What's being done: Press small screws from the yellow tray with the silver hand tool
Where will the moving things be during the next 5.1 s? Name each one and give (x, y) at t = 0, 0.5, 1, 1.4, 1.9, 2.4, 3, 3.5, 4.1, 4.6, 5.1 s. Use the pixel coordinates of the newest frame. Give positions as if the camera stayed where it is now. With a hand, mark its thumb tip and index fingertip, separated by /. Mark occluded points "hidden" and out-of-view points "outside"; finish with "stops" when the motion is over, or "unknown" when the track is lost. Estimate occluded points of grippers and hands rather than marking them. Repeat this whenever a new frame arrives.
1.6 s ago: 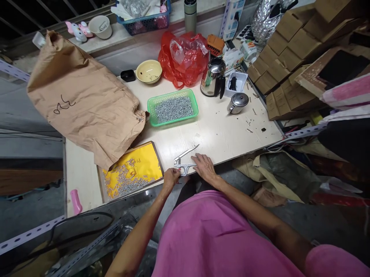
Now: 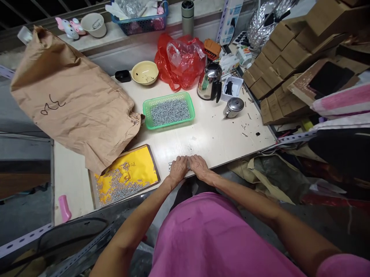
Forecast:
silver hand press pliers: (181, 164) (179, 163) (182, 162) (178, 166) (175, 167) (173, 175) (175, 169) (178, 168) stops
left hand: (188, 168)/(188, 159) (186, 165)/(187, 164) (187, 165)/(186, 158) (194, 175)/(194, 166) (196, 186)/(195, 177) (146, 181)/(149, 178) (152, 172)/(154, 172) (151, 173)/(154, 171) (152, 173)/(154, 173) (173, 174)/(174, 175) (174, 174)/(173, 176)
right hand: (192, 164)/(187, 160) (192, 162)/(191, 164) (191, 163)/(187, 158) (190, 153)/(189, 154) (172, 179)/(173, 179) (159, 161)/(159, 162) (184, 168)/(180, 166) (187, 171)/(185, 169) stops

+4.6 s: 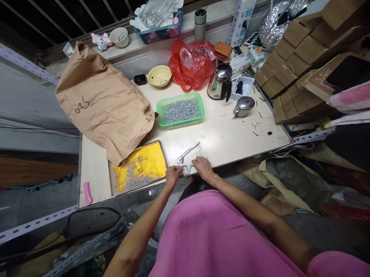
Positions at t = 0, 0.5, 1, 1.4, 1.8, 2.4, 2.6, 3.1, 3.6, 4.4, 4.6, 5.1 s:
left hand: (182, 168)/(183, 170) (182, 168)/(182, 171) (183, 170)/(183, 171) (184, 170)/(183, 172) (183, 171)/(183, 173) (182, 170)/(182, 173) (189, 166)/(189, 162) (195, 164)/(197, 152) (197, 158)/(195, 159) (202, 171)/(202, 160) (203, 173)/(203, 161) (172, 184)/(175, 181)
right hand: (196, 165)/(193, 164) (195, 164)/(194, 163) (195, 165)/(194, 163) (196, 167)/(192, 150) (195, 166)/(190, 148) (195, 164)/(194, 155) (195, 163)/(193, 156) (199, 164)/(197, 152) (199, 156)/(198, 158) (196, 146)/(195, 147) (192, 143)/(190, 145) (179, 174)/(181, 174)

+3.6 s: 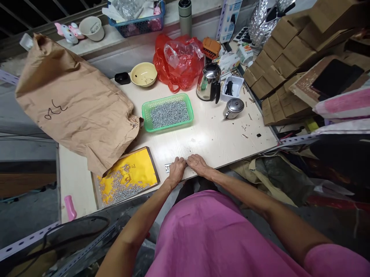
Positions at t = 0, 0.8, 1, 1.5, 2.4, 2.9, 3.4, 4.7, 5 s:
silver hand press pliers: (177, 166) (176, 168) (176, 168) (174, 168) (168, 175) (175, 169) stops
left hand: (187, 165)/(186, 166) (193, 178)/(193, 167) (194, 180)/(193, 168) (162, 196)/(165, 191) (136, 185)/(137, 186) (170, 176)/(169, 178) (174, 176)/(172, 179) stops
right hand: (190, 163)/(188, 165) (187, 153)/(185, 153) (182, 150)/(180, 151) (170, 183)/(172, 182) (169, 160)/(167, 157) (185, 169)/(185, 169) (187, 168)/(186, 168) (186, 170)/(180, 154) (187, 169)/(178, 152)

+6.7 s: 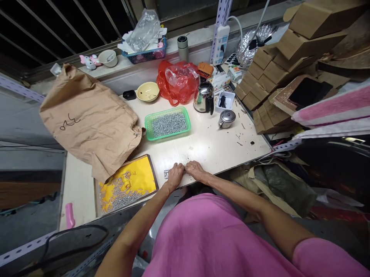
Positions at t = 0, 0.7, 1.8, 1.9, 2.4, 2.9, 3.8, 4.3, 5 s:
silver hand press pliers: (176, 172) (176, 174) (165, 181) (165, 181) (173, 176) stops
left hand: (184, 171)/(183, 171) (193, 189)/(192, 175) (136, 195)/(140, 197) (135, 194)/(138, 196) (168, 183)/(167, 184) (171, 183)/(170, 186) (169, 186)/(169, 186) (172, 184)/(170, 187) (172, 186)/(170, 186)
right hand: (188, 170)/(187, 170) (183, 157)/(181, 158) (158, 148)/(154, 142) (167, 159)/(165, 156) (185, 178)/(185, 176) stops

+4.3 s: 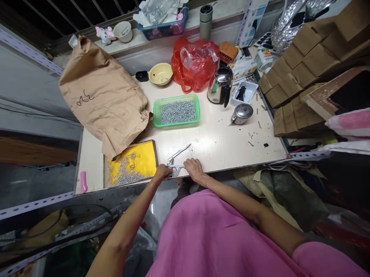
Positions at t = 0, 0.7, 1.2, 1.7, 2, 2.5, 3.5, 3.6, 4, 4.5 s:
left hand: (172, 172)/(170, 174) (172, 173)/(170, 173) (167, 172)/(167, 171) (165, 171)/(166, 170) (163, 172)/(166, 172) (171, 171)/(171, 173) (172, 172)/(171, 174) (172, 172)/(171, 175) (172, 172)/(172, 171) (181, 169)/(183, 157)
right hand: (188, 166)/(185, 166) (186, 167)/(186, 166) (186, 167)/(186, 166) (186, 167)/(186, 166) (186, 166)/(186, 166) (187, 167)/(186, 165) (183, 168)/(181, 151) (183, 168)/(181, 152) (183, 168)/(181, 158) (186, 169)/(185, 155)

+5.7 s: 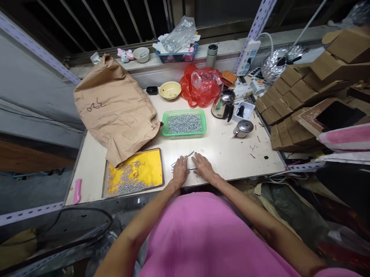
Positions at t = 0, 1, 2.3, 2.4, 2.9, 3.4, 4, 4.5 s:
silver hand press pliers: (184, 163) (182, 170) (181, 166) (181, 166) (182, 166) (182, 167) (180, 170) (180, 170)
left hand: (188, 170)/(188, 159) (150, 182)/(152, 180) (159, 180)/(161, 180) (161, 181)/(162, 182) (169, 185)/(169, 185) (173, 185)/(173, 186) (174, 189)/(175, 190) (175, 175)/(175, 177)
right hand: (196, 169)/(192, 159) (200, 176)/(196, 168) (178, 174)/(175, 172) (179, 175)/(176, 172) (179, 174)/(178, 170) (179, 175)/(176, 175) (170, 167)/(169, 168) (187, 138)/(186, 134)

